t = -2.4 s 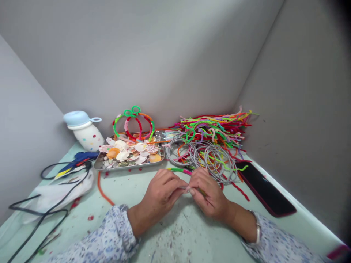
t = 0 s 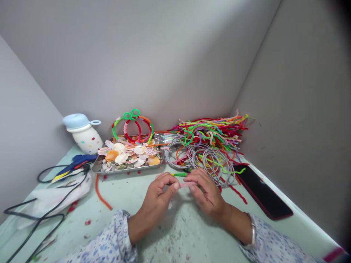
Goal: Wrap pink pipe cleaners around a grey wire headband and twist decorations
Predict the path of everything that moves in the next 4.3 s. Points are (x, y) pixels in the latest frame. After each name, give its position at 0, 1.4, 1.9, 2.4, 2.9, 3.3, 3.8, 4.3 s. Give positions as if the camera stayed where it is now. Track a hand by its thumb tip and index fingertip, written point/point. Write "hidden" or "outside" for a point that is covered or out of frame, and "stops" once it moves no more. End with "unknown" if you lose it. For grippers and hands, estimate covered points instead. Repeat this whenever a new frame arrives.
wire headband wrapped in colorful pipe cleaners: (182, 181) (176, 171) (177, 171) (177, 172) (178, 171) (178, 171) stops
left hand: (179, 183)/(179, 190) (159, 168)/(160, 169) (159, 166)/(161, 168) (161, 166)/(162, 168) (161, 166)/(164, 167) stops
right hand: (192, 186)/(185, 181) (192, 172)/(189, 166) (192, 170)/(189, 164) (193, 170)/(190, 164) (194, 169)/(191, 163) (194, 169)/(191, 163) (195, 168)/(192, 162) (202, 164)/(200, 159)

